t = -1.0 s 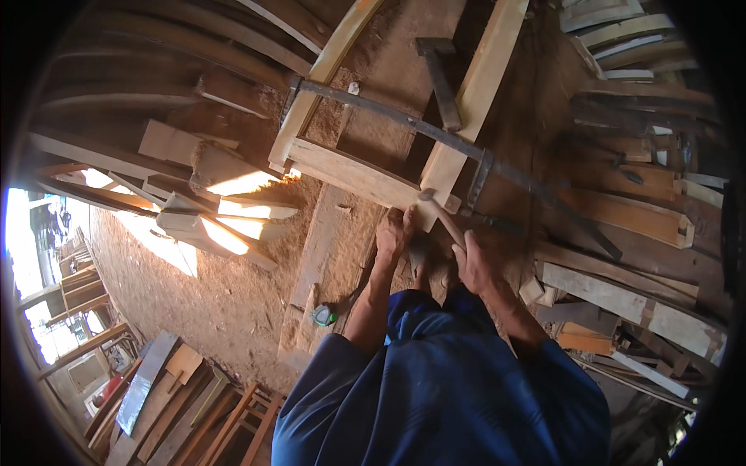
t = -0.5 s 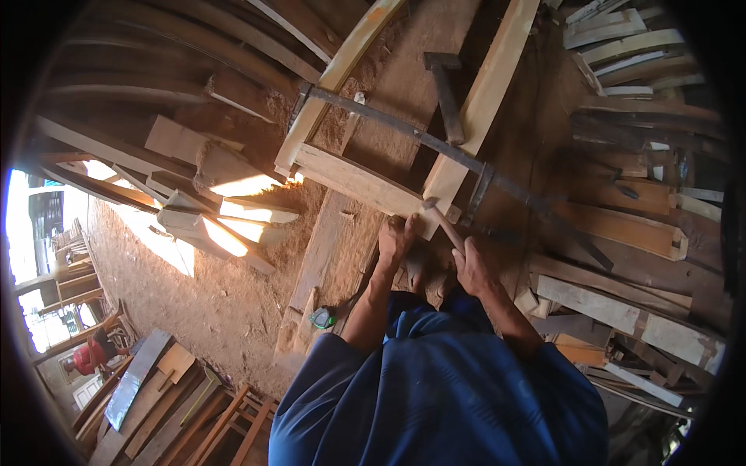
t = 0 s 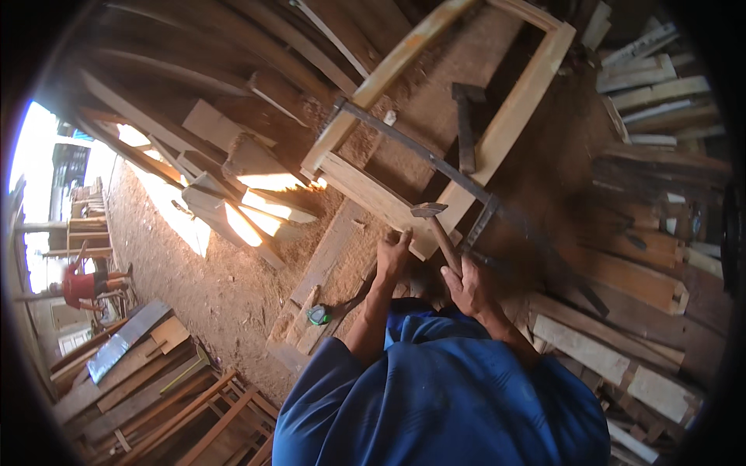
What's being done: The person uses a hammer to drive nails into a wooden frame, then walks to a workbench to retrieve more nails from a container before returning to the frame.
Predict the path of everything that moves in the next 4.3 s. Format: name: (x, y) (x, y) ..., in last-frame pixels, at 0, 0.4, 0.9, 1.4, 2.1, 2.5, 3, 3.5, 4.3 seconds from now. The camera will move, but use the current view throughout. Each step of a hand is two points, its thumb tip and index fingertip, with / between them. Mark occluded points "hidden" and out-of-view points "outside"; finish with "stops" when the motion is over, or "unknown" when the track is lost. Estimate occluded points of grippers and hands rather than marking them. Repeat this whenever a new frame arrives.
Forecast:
small hammer with light wooden handle: (441, 235) (416, 197) (379, 171) (375, 156) (358, 149) (356, 144) (337, 151) (364, 161) (360, 177)
small metal nails: hidden (403, 233) (381, 207) hidden hidden hidden hidden hidden hidden
left hand: (404, 227)/(407, 237) (389, 216)/(402, 222) (357, 196)/(370, 196) (373, 196)/(373, 189) (329, 159)/(330, 160) (331, 161)/(331, 162) (334, 164)/(334, 164) (332, 167)/(330, 172) (378, 192)/(375, 198)
right hand: (446, 268)/(457, 259) (423, 238)/(435, 229) (392, 204)/(400, 195) (389, 186)/(399, 179) (367, 167)/(376, 166) (366, 162)/(372, 162) (357, 168)/(351, 147) (369, 180)/(377, 177) (372, 191)/(383, 189)

